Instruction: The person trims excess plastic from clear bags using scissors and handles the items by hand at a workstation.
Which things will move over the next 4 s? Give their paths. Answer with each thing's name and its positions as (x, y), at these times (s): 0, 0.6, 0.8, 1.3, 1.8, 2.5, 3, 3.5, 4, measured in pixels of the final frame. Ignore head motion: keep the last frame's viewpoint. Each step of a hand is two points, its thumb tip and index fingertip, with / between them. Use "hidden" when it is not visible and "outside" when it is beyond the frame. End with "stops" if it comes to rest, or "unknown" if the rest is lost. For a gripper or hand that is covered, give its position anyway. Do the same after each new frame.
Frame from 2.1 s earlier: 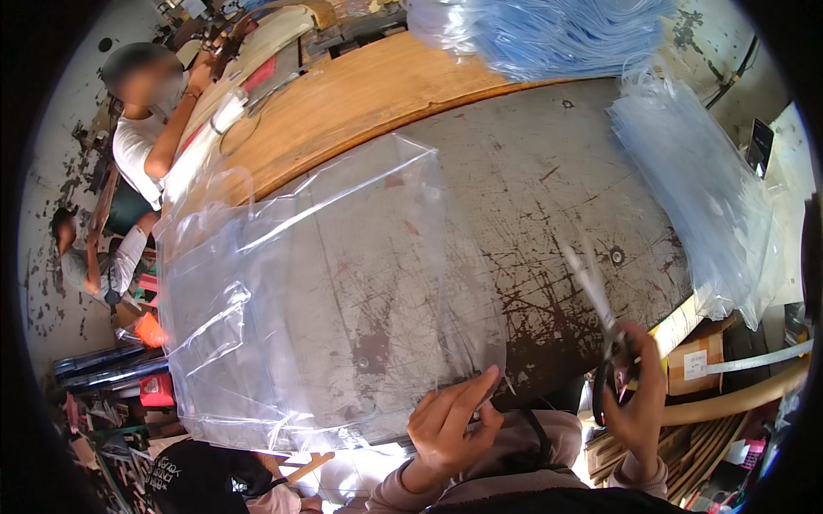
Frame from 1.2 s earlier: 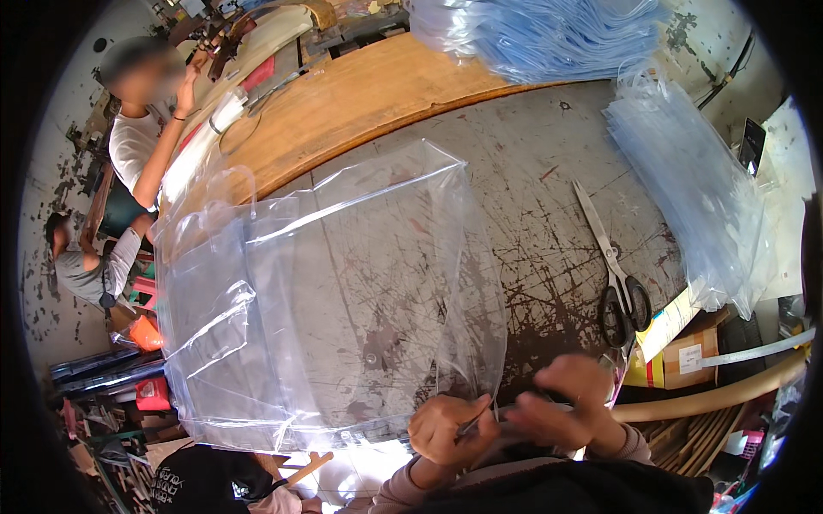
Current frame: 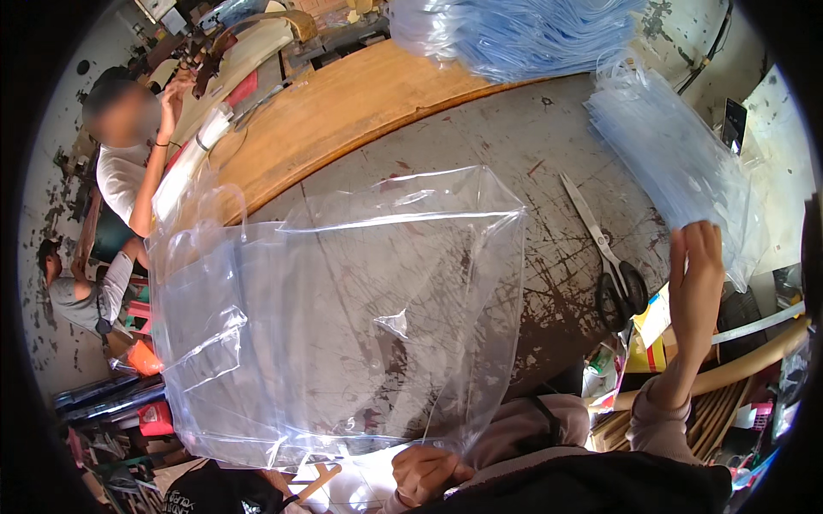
clear plastic bag with handles: (379, 321) (373, 324) (374, 322) (388, 323) (390, 321) (431, 309) (420, 331) (469, 381) (466, 374)
left hand: (464, 456)/(451, 462) (470, 455)/(459, 458) (479, 451)/(462, 451) (445, 451)/(438, 456) (467, 457)/(451, 460) (536, 455)/(545, 429) (451, 439)/(416, 388) (479, 340)/(494, 317) (493, 313)/(519, 289)
right hand: (674, 234)/(683, 232) (516, 386)/(511, 375) (518, 381)/(513, 374) (636, 244)/(644, 247) (579, 319)/(590, 284) (563, 279)/(567, 274) (541, 318)/(521, 266) (544, 356)/(518, 324) (523, 315)/(521, 301)

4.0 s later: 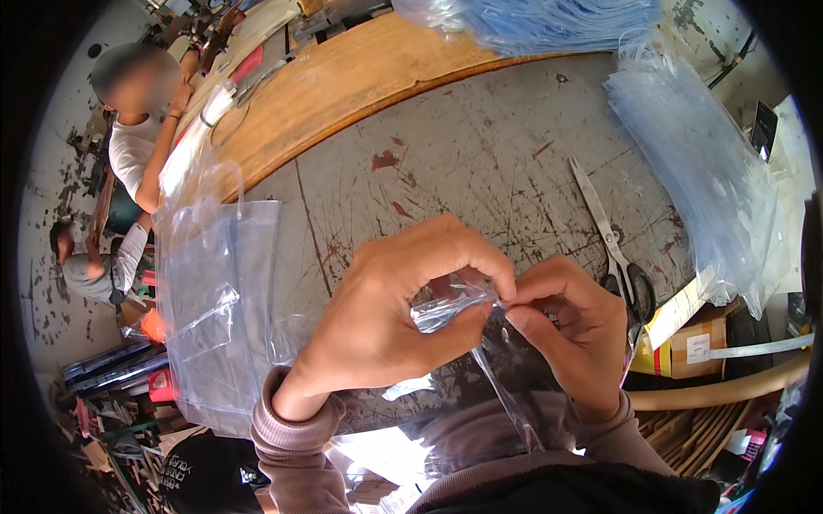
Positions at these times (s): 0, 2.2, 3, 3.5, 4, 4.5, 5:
black-handled scissors: (613, 248) (604, 251) (563, 381) (557, 376) (584, 365) (587, 376) (575, 376)
clear plastic bag with handles: (450, 366) (698, 174) stops
clear plastic bag with handles: (219, 312) (218, 291) (378, 293) (375, 288) (380, 290) (371, 282) (369, 280)
left hand: (474, 311)/(503, 289) (217, 463)/(191, 478) (516, 404)/(503, 375) (518, 395)/(494, 380) (465, 443)/(459, 409) (503, 345)/(520, 320) (489, 317)/(499, 302)
right hand: (510, 315)/(508, 300) (608, 297)/(630, 261) (542, 420)/(578, 374) (539, 413)/(576, 373) (556, 413)/(581, 366) (563, 421)/(581, 381) (553, 422)/(576, 383)

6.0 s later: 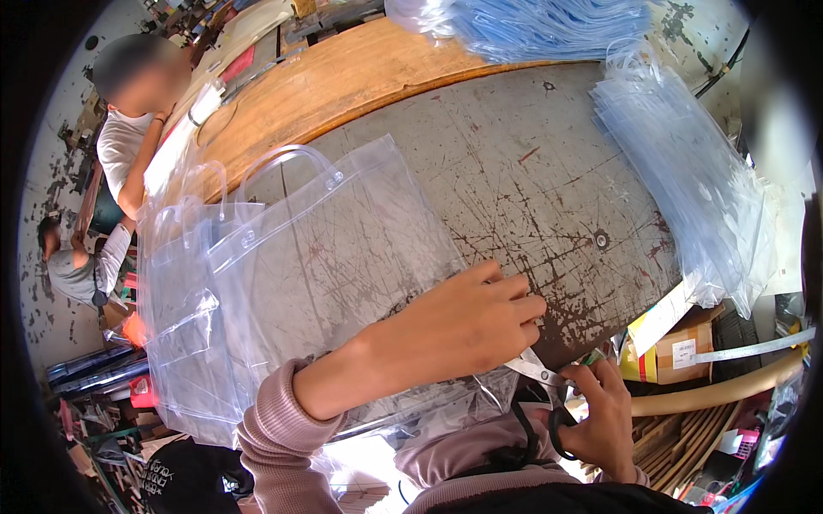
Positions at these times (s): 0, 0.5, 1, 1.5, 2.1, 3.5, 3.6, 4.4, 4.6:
black-handled scissors: (548, 379) (542, 380) (540, 379) (535, 375) (531, 375) (536, 361) stops
right hand: (540, 416)/(566, 379) (524, 423)/(559, 378) (518, 427)/(558, 380) (516, 416)/(551, 370) (508, 426)/(548, 374) (517, 404)/(552, 364) (519, 404)/(552, 365) (515, 406)/(549, 368) (532, 396)/(551, 366)

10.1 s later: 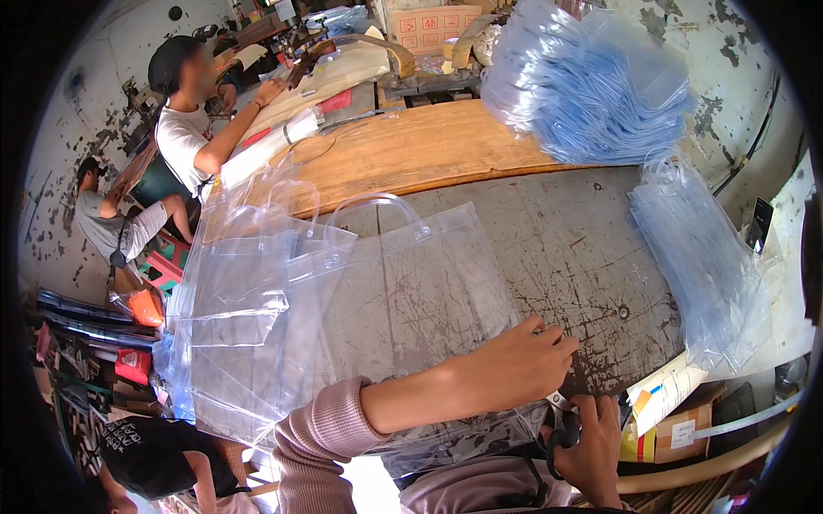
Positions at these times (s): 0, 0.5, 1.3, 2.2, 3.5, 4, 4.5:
black-handled scissors: (562, 406) (562, 407) (563, 408) (562, 407) (617, 337) (601, 321) (601, 321)
clear plastic bag with handles: (411, 325) (411, 326) (413, 327) (411, 326) (427, 320) (425, 331) (430, 336)
left hand: (543, 376)/(549, 361) (544, 377)/(550, 362) (546, 379)/(551, 362) (547, 378)/(550, 361) (537, 362)/(538, 352) (553, 391)/(556, 381) (531, 430)/(547, 419)
right hand: (551, 431)/(574, 407) (548, 433)/(574, 409) (550, 434)/(574, 409) (549, 433)/(573, 407) (616, 383)/(637, 342) (594, 390)/(606, 363) (561, 406)/(564, 398)

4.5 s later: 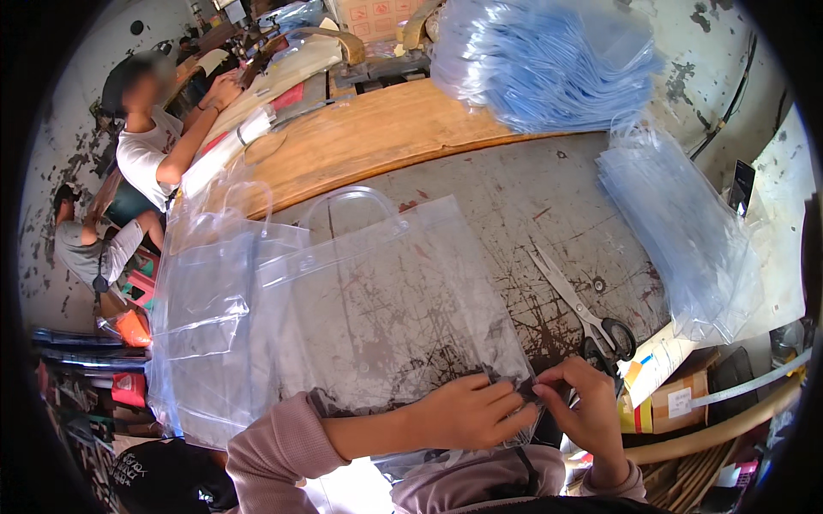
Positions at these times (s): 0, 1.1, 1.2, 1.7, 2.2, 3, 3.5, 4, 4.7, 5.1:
clear plastic bag with handles: (392, 324) (407, 321) (407, 321) (402, 322) (407, 326) (411, 331) (416, 336) (415, 334) stops
left hand: (508, 416)/(524, 404) (498, 442)/(540, 425) (499, 442)/(540, 427) (515, 435)/(537, 411) (520, 434)/(544, 403) (502, 345)/(516, 342) (509, 319)/(506, 317) (508, 274)/(498, 269) (487, 277)/(486, 268) (470, 258)/(474, 251)
right hand: (540, 389)/(542, 380) (584, 319)/(580, 300) (582, 321)/(583, 291) (535, 348)/(538, 338) (632, 225)/(642, 234) (529, 396)/(530, 390) (532, 388)/(528, 385) (534, 386)/(528, 384) (537, 385)/(531, 386) (530, 393)/(528, 382)

